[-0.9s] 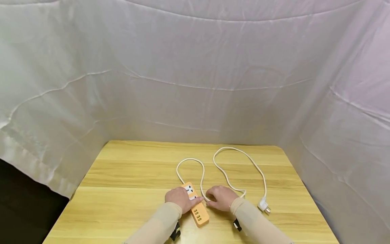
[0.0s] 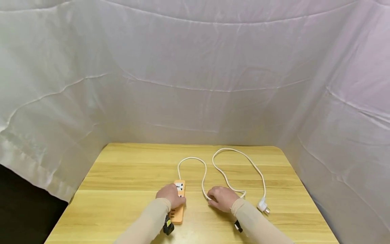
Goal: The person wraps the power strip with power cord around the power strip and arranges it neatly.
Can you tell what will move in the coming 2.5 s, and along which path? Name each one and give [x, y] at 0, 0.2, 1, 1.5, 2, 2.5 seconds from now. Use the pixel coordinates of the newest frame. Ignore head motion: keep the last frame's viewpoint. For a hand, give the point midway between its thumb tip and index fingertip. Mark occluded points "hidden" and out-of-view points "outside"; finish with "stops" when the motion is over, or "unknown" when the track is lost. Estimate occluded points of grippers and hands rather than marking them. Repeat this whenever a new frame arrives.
orange power strip with white cord: [179, 202] [173, 195] [171, 187] [178, 179] [182, 180] [186, 186]
left hand: [181, 198] [175, 193] [173, 190] [180, 179] [184, 180] [189, 186]
right hand: [209, 200] [211, 199] [214, 186] [210, 184] [214, 161] [203, 154]

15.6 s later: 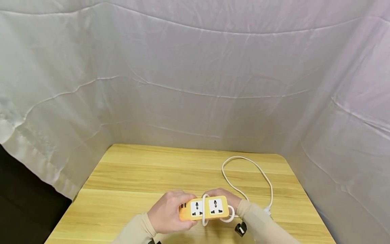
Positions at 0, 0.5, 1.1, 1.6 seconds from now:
orange power strip with white cord: [202, 208] [203, 217] [204, 219] hidden
left hand: [198, 212] [199, 219] [199, 221] unknown
right hand: [204, 207] [203, 202] [202, 194] unknown

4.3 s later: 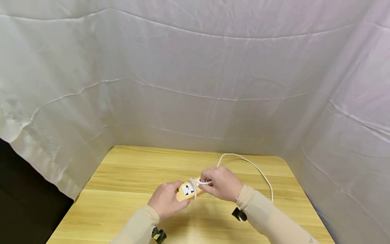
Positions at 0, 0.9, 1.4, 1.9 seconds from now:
right hand: [203, 186] [202, 196] [204, 204] unknown

